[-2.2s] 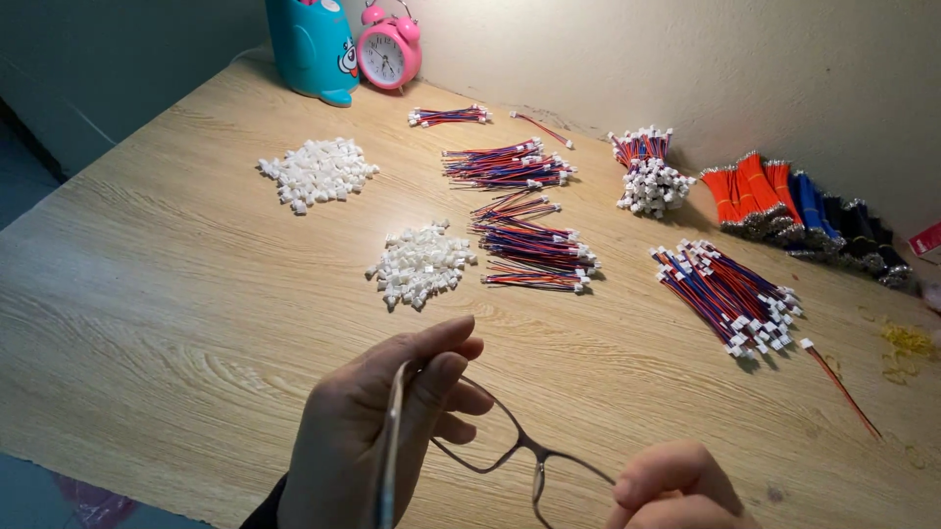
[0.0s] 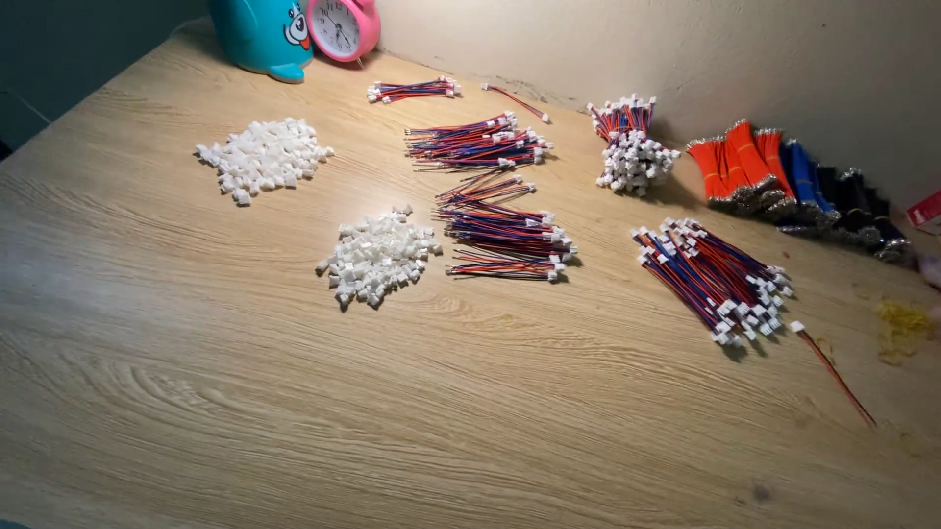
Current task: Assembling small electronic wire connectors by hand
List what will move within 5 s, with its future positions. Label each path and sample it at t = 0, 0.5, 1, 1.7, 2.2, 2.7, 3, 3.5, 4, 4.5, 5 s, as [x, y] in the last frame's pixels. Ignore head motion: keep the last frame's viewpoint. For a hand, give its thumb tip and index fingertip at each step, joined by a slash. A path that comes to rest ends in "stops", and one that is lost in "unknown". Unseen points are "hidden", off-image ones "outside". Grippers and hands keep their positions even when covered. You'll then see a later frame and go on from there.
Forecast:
three-wire cable with white plug: hidden hidden [666, 438] [457, 292] [470, 270] [472, 297] stops

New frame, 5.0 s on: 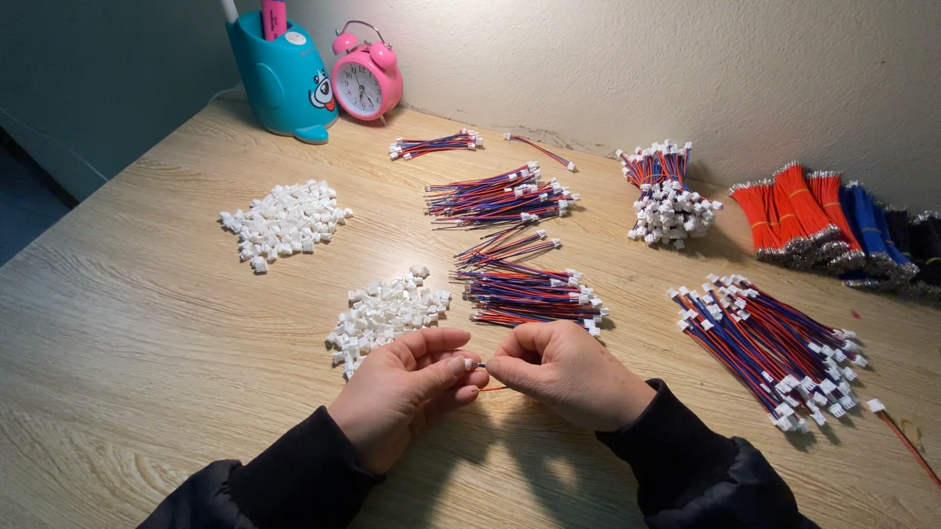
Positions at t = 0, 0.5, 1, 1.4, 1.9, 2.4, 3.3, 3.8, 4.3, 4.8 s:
three-wire cable with white plug: [496, 379] [495, 378] [497, 378] [496, 380] [495, 380] [493, 383] [493, 376] [490, 378] [486, 370] [475, 357]
left hand: [464, 361]/[464, 340] [464, 362]/[462, 341] [465, 361]/[463, 341] [466, 362]/[463, 341] [467, 363]/[466, 343] [469, 365]/[466, 345] [469, 363]/[470, 352] [474, 365]/[476, 360] [474, 357]/[478, 356] [462, 349]/[462, 334]
right hand: [489, 365]/[510, 380] [487, 363]/[513, 381] [487, 363]/[512, 379] [489, 364]/[510, 380] [489, 366]/[510, 381] [489, 371]/[499, 383] [489, 366]/[499, 378] [489, 362]/[496, 374] [483, 358]/[487, 372] [478, 370]/[477, 364]

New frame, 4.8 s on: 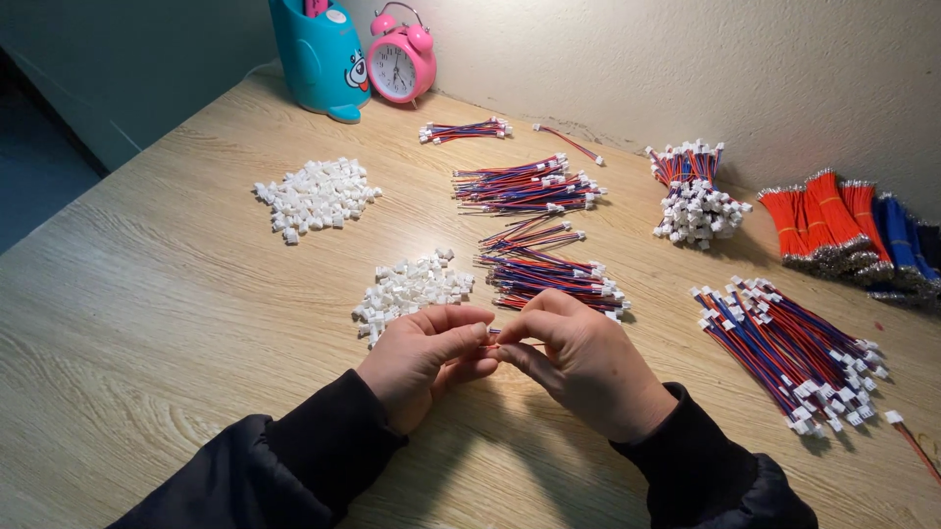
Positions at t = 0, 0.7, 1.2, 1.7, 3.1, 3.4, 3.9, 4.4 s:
three-wire cable with white plug: [498, 338] [501, 333] [500, 337] [543, 402] [548, 418] stops
small white connector housing: [487, 332] [486, 333] [491, 336] hidden hidden [483, 407] stops
three-wire cable with white plug: hidden hidden hidden hidden [540, 353] [496, 321] [486, 301] [523, 327]
few tangled cables with white plugs: hidden hidden hidden hidden [534, 305] [541, 331] [550, 289] hidden
left hand: [485, 330]/[484, 316] [486, 330]/[493, 324] [491, 334]/[495, 330] [482, 387]/[488, 388] [528, 361]/[534, 350] [497, 325]/[511, 315] [483, 311]/[493, 313] [497, 335]/[503, 344]
right hand: [501, 350]/[500, 345] [509, 340]/[518, 343] [500, 342]/[506, 342] [586, 319]/[591, 312] [554, 361]/[565, 361] [552, 355]/[567, 321] [569, 304]/[582, 306] [549, 313]/[546, 313]

